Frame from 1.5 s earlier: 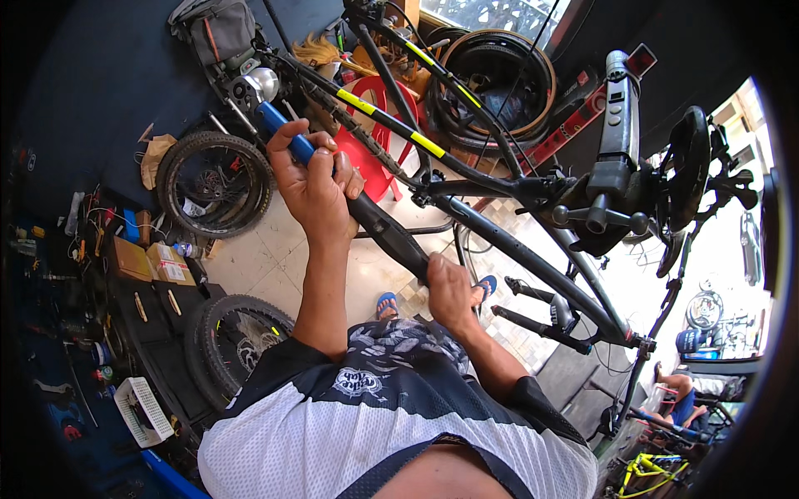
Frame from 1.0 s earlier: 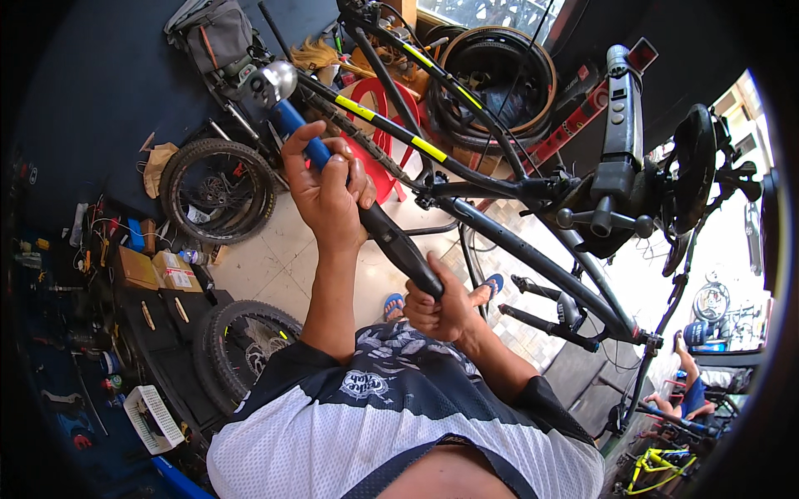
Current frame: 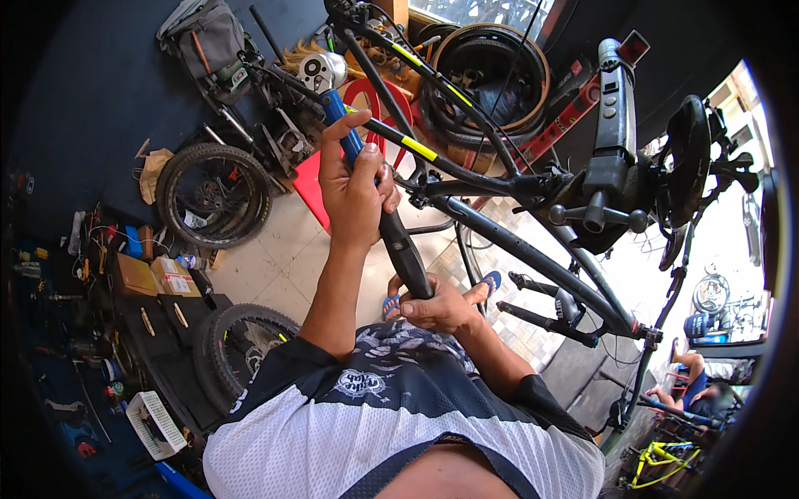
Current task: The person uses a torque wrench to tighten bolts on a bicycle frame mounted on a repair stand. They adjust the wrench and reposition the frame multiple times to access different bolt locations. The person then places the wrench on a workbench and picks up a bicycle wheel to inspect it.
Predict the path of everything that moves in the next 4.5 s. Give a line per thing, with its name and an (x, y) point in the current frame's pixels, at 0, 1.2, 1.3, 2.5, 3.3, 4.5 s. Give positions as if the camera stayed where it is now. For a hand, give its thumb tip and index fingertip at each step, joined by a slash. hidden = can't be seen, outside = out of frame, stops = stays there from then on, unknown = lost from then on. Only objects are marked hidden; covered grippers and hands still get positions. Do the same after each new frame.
blue and black torque wrench: (375, 193) (438, 271) (439, 270) (441, 263) (450, 260) (443, 259)
left hand: (371, 146)/(363, 116) (383, 210)/(391, 221) (388, 210)/(395, 221) (400, 209)/(400, 215) (393, 206)/(400, 217) (402, 201)/(405, 213)
right hand: (393, 300)/(389, 286) (465, 308)/(478, 302) (467, 306)/(480, 301) (453, 290)/(463, 288) (482, 296)/(487, 285) (458, 289)/(463, 286)

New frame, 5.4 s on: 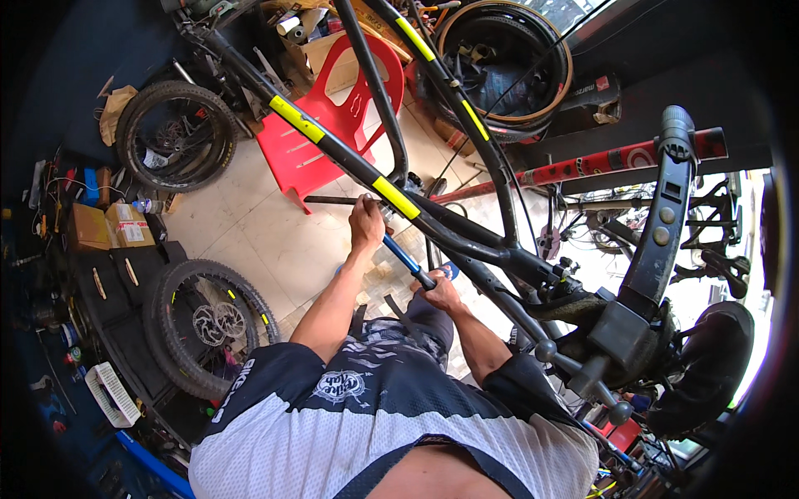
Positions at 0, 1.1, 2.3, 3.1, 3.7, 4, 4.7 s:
blue and black torque wrench: (406, 259) (397, 253) (289, 280) (339, 297) (387, 321) (388, 306) hidden
left hand: (371, 194)/(378, 205) (371, 186)/(376, 202) (200, 226)/(244, 260) (222, 278)/(304, 291) (373, 398)/(414, 365) (427, 475)/(481, 336) (318, 249)/(336, 234)
right hand: (423, 291)/(424, 284) (414, 287)/(420, 283) (336, 320)/(350, 290) (374, 324)/(388, 296) (393, 320)/(414, 296) (383, 299)/(415, 276) outside

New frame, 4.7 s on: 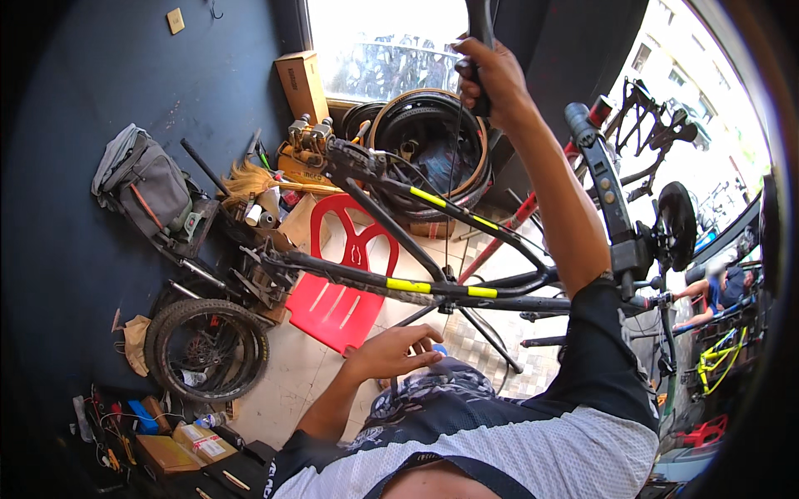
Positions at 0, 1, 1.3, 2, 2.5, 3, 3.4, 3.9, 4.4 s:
blue and black torque wrench: (481, 19) (460, 263) (492, 279) (481, 297) (487, 290) (473, 295) (500, 289) (485, 293) (479, 293)
left hand: (438, 358)/(438, 343) (390, 234)/(405, 232) (451, 264)/(457, 265) (454, 278)/(454, 276) (452, 282)/(452, 275) stops
right hand: (457, 49)/(459, 48) (499, 275)/(497, 272) (520, 300)/(522, 298) (507, 325)/(506, 322) (523, 318)/(526, 313) (495, 319)/(491, 316) (546, 311)/(548, 313) (517, 320)/(518, 319) (502, 318)/(500, 322)

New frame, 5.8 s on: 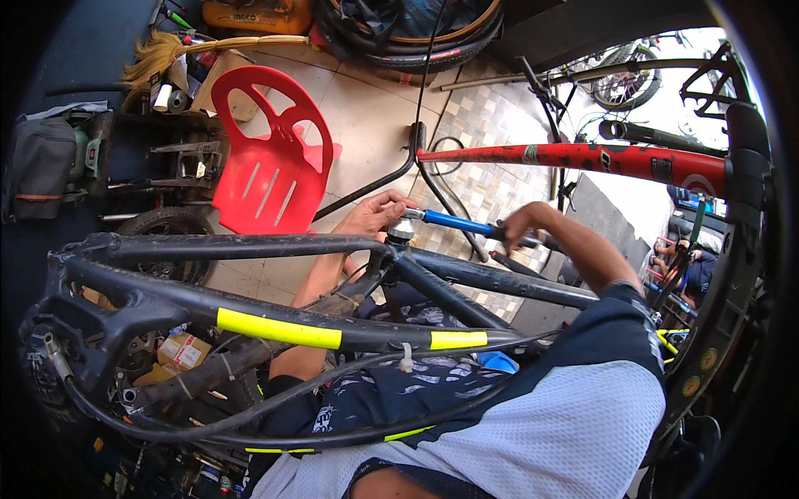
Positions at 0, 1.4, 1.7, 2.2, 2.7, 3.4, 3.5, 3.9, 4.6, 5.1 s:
blue and black torque wrench: (467, 226) (477, 226) (458, 223) (450, 220) (448, 217) (465, 226) (480, 232) (459, 223) (455, 204) (471, 210)
left hand: (402, 205)/(411, 208) (402, 200)/(405, 210) (402, 200)/(405, 211) (401, 200)/(400, 212) (401, 200)/(403, 210) (403, 199)/(401, 210) (402, 200)/(401, 209) (402, 210)/(403, 210) (396, 206)/(389, 211) (413, 221)/(404, 218)
right hand: (507, 261)/(514, 253) (517, 257)/(517, 256) (493, 253)/(499, 250) (477, 247)/(480, 244) (478, 239)/(481, 233) (502, 257)/(511, 251) (530, 271)/(541, 264) (499, 257)/(494, 254) (506, 232)/(510, 225) (529, 237)/(531, 227)

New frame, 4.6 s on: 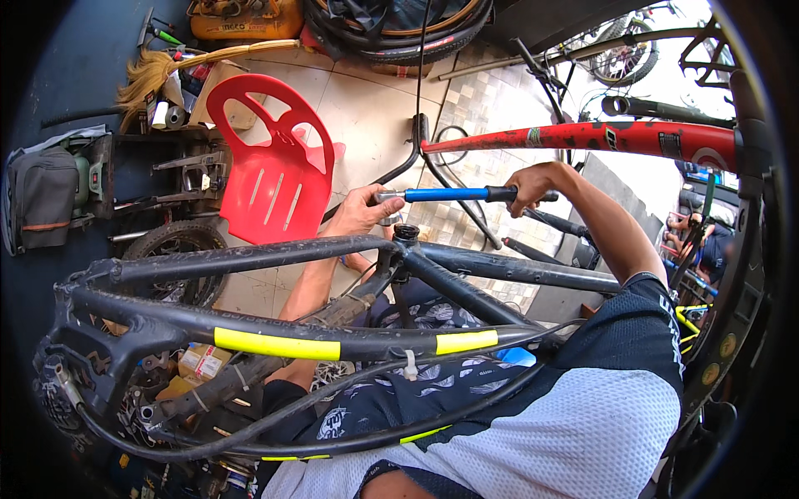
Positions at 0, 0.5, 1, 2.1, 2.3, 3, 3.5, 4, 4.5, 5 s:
blue and black torque wrench: (462, 195) (479, 199) (476, 183) (643, 348) (560, 458) (471, 285) (422, 207) (414, 202) (392, 195) (398, 199)
left hand: (402, 201)/(396, 207) (420, 215)/(411, 213) (419, 200)/(418, 199) (293, 92)/(366, 106) (317, 171)/(348, 182) (387, 220)/(392, 211) (392, 185)/(393, 184) (412, 219)/(405, 203) stops
right hand: (516, 218)/(519, 211) (540, 222)/(541, 211) (534, 201)/(540, 187) (583, 465)/(616, 465) (514, 484)/(536, 472) (483, 316)/(492, 309) (444, 231)/(450, 223) (409, 206)/(415, 194) (371, 199)/(373, 184) (382, 205)/(384, 191)

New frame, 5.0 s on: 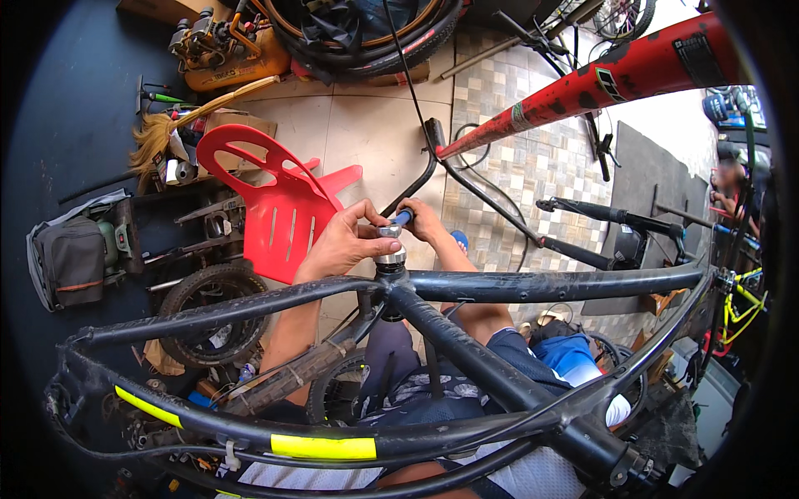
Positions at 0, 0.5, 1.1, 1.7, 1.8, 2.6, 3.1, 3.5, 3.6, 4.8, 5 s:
blue and black torque wrench: (401, 220) (384, 216) (398, 223) (430, 221) (420, 218) (463, 234) (388, 219) (464, 228) (460, 226) (446, 231) (429, 216)
left hand: (399, 244)/(384, 227) (397, 248)/(384, 228) (395, 249)/(381, 229) (394, 242)/(381, 227) (393, 246)/(379, 229) (397, 253)/(406, 227) (391, 253)/(400, 230) (368, 210)/(392, 238) (375, 202)/(394, 231) (401, 214)/(388, 249) (410, 225)/(391, 254)
right hand: (396, 225)/(395, 210) (374, 219)/(370, 207) (391, 231)/(394, 219) (451, 224)/(456, 210) (432, 219)/(435, 204) (513, 241)/(520, 226) (381, 221)/(382, 207) (516, 226)/(522, 216) (507, 222)/(512, 213) (483, 235)/(491, 225) (447, 211)/(451, 201)

